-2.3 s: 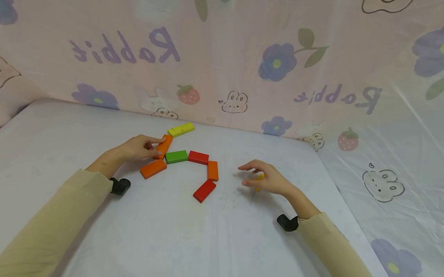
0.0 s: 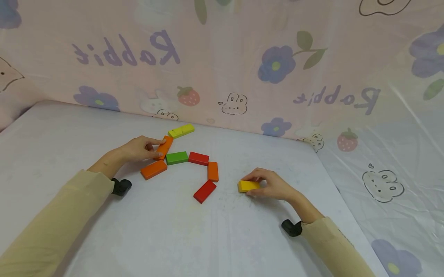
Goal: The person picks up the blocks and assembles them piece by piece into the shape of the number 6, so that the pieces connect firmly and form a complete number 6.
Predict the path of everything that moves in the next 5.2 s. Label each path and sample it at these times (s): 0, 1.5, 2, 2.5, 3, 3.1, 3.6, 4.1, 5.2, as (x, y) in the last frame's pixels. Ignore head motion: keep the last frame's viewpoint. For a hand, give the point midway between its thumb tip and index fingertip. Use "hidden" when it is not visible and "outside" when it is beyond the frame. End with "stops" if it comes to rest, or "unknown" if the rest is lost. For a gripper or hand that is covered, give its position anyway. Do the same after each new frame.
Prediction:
golden yellow block: (249, 186) (222, 185) (210, 188) (198, 189) (189, 190) (187, 190) (181, 189) (179, 192) (181, 194)
right hand: (247, 188) (220, 188) (208, 191) (195, 192) (185, 193) (184, 193) (177, 192) (176, 194) (210, 177)

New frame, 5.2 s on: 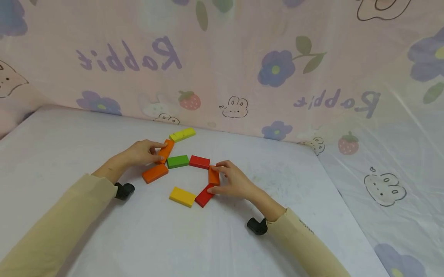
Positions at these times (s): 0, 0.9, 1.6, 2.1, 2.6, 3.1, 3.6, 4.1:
left hand: (165, 152) (161, 153) (159, 173) (159, 178) (162, 177) stops

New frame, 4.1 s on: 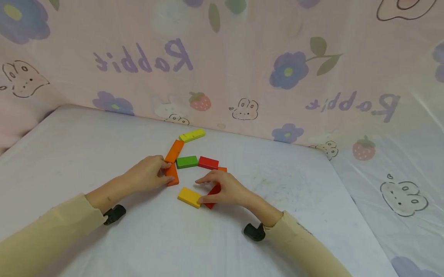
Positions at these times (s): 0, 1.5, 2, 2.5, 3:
right hand: (199, 193) (207, 190) (216, 193) (212, 193) (211, 192)

